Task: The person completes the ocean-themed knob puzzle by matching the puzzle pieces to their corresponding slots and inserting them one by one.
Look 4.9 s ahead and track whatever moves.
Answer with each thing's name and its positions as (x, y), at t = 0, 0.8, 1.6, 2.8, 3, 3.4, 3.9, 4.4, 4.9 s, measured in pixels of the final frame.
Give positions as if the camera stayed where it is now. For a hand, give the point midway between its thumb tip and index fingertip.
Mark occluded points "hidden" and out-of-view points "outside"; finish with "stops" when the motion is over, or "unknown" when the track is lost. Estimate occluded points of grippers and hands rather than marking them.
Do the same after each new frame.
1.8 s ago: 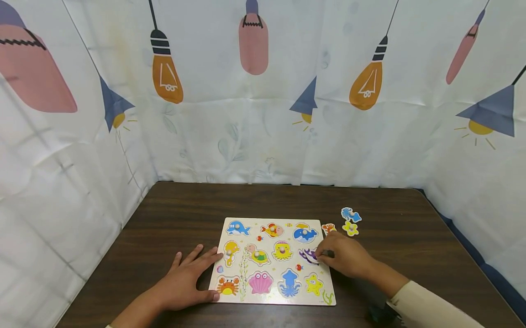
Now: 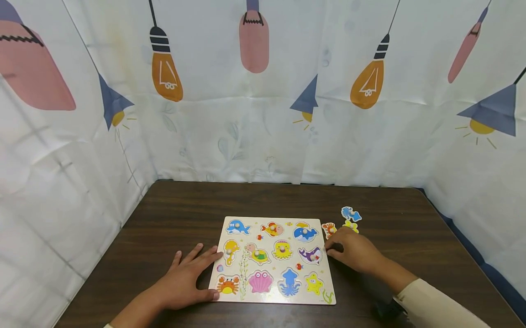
orange crab puzzle piece: (330, 231) (331, 233) (333, 239) (313, 248) (308, 249) (301, 251) (290, 254) (278, 260) (266, 264)
right hand: (320, 255) (327, 239) (329, 243) (307, 254) (303, 256) (294, 259) (283, 262) (270, 267) (259, 272)

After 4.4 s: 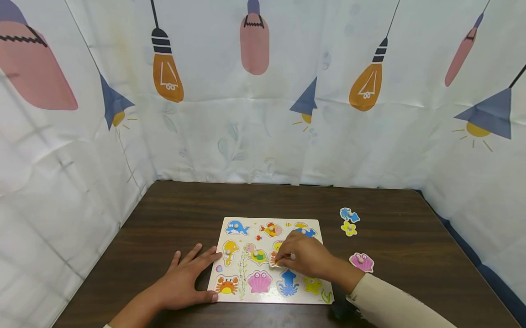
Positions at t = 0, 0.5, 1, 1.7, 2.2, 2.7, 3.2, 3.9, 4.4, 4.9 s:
orange crab puzzle piece: (277, 260) (265, 264) (256, 268) (243, 275) (233, 282) (224, 285) (222, 286) (226, 284) stops
right hand: (269, 267) (258, 272) (248, 276) (235, 283) (225, 289) (216, 292) (213, 294) (232, 286) (257, 274) (282, 266)

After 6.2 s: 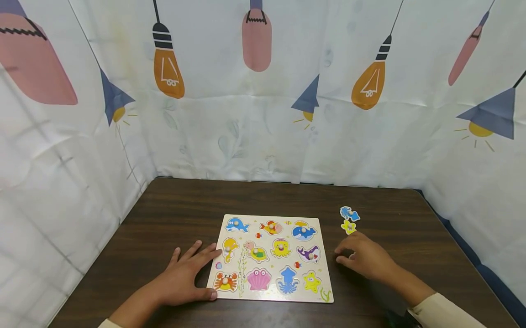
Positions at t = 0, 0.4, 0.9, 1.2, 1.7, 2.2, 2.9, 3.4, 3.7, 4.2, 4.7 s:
pink shell puzzle piece: (362, 261) (362, 261) (360, 261) (360, 261) (352, 260) (338, 261) (322, 263) (309, 265) (301, 266) (291, 270) (278, 273)
right hand: (331, 261) (344, 263) (352, 265) (354, 264) (348, 263) (332, 264) (314, 268) (300, 270) (293, 272) (282, 275) (269, 279)

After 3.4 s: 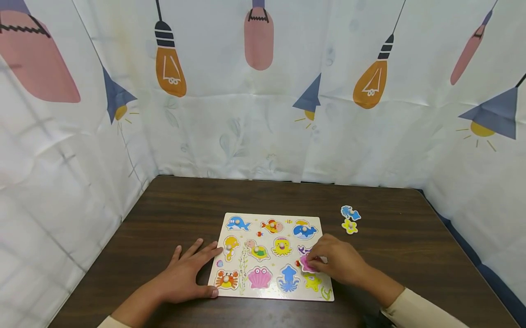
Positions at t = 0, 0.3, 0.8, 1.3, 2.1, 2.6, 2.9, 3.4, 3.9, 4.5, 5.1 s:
pink shell puzzle piece: (310, 263) (302, 265) (292, 268) (279, 272) (262, 277) stops
right hand: (300, 269) (294, 270) (283, 273) (270, 277) (252, 282) (247, 283) (248, 283) (267, 276) (299, 256) (325, 237) (340, 225)

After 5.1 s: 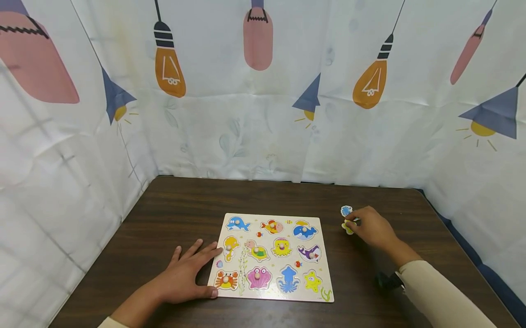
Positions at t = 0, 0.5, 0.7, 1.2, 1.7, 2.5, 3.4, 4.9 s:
blue squid puzzle piece: (348, 211) (348, 213) (348, 212) (338, 219) (335, 227) (325, 240) (304, 262) (287, 281)
right hand: (340, 225) (344, 214) (344, 215) (332, 219) (329, 228) (318, 244) (297, 265) (279, 286)

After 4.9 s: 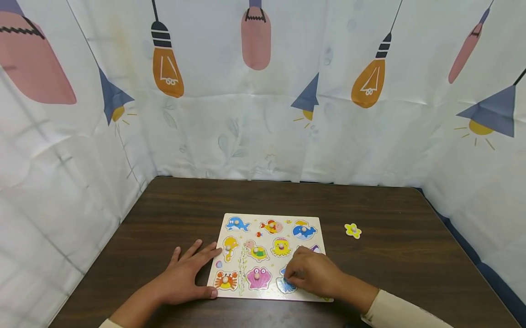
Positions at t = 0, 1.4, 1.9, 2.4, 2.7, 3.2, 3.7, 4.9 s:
yellow starfish puzzle piece: (353, 231) (353, 231) (353, 231) (351, 230) (350, 233) (345, 237) (341, 238) hidden
right hand: (279, 286) (331, 245) (344, 236) (346, 232) (344, 234) (341, 240) (338, 244) unknown

